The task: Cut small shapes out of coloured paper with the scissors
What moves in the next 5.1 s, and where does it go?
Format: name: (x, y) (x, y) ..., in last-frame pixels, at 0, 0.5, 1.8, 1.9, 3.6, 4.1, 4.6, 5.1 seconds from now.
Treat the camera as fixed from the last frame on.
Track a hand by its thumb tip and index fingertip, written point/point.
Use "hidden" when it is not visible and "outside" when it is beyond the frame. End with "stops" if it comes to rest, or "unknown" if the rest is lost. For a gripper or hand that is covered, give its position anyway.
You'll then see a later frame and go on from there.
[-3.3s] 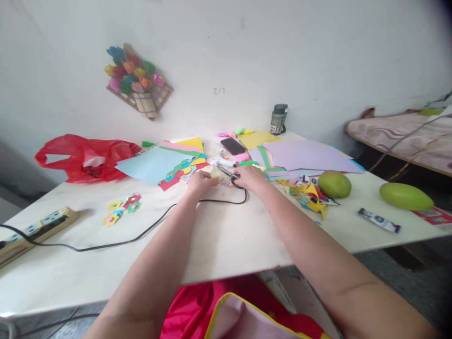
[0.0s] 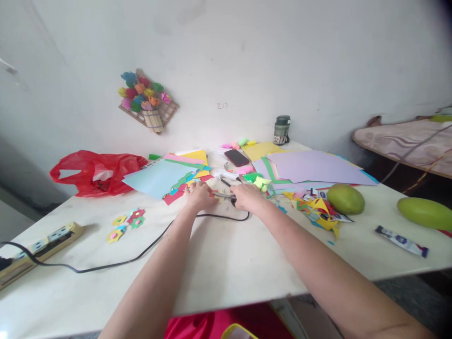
black-handled scissors: (229, 197) (244, 170) (236, 177) (237, 178) (234, 192) stops
small pale yellow paper piece: (219, 197) (218, 195) (222, 186) (221, 184) (217, 186) stops
left hand: (216, 200)/(213, 194) (218, 199)/(215, 198) (226, 188)/(218, 192) (223, 186)/(216, 191) (219, 187)/(211, 190) stops
right hand: (239, 201)/(231, 194) (241, 176)/(242, 165) (227, 187)/(233, 178) (226, 186)/(233, 179) (228, 201)/(233, 201) (228, 198)/(233, 197) (229, 200)/(233, 201) (225, 202)/(233, 201)

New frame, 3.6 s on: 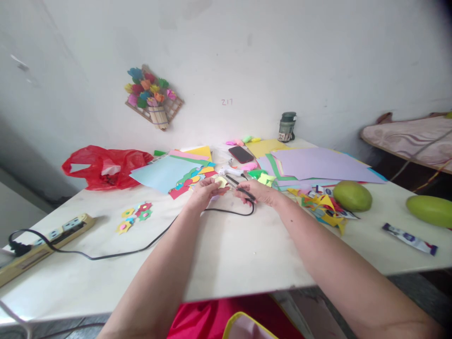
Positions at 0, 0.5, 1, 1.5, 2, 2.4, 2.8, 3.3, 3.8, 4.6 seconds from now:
left hand: (224, 182)/(216, 186) (223, 183)/(215, 187) (223, 183)/(214, 187) (222, 183)/(214, 187) (223, 183)/(216, 186) (224, 184)/(223, 185) (225, 187)/(223, 188) (225, 188)/(224, 190) (225, 188)/(224, 191) (223, 184)/(219, 187)

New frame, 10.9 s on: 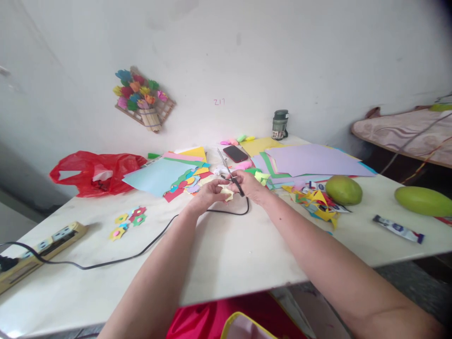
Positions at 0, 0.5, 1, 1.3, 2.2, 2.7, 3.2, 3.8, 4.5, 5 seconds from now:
black-handled scissors: (234, 179) (235, 178) (232, 183) (232, 184) (232, 188) stops
small pale yellow paper piece: (227, 192) (222, 186) (216, 181) (215, 181) (215, 181) (215, 181) stops
left hand: (233, 196)/(230, 185) (226, 186)/(220, 186) (222, 182)/(217, 186) (221, 183)/(215, 185) (220, 184)/(219, 183) (220, 185)/(219, 183) (219, 185)/(219, 183) stops
right hand: (226, 189)/(228, 179) (225, 188)/(230, 179) (227, 191)/(235, 192) (227, 196)/(237, 197) (226, 197)/(232, 196) stops

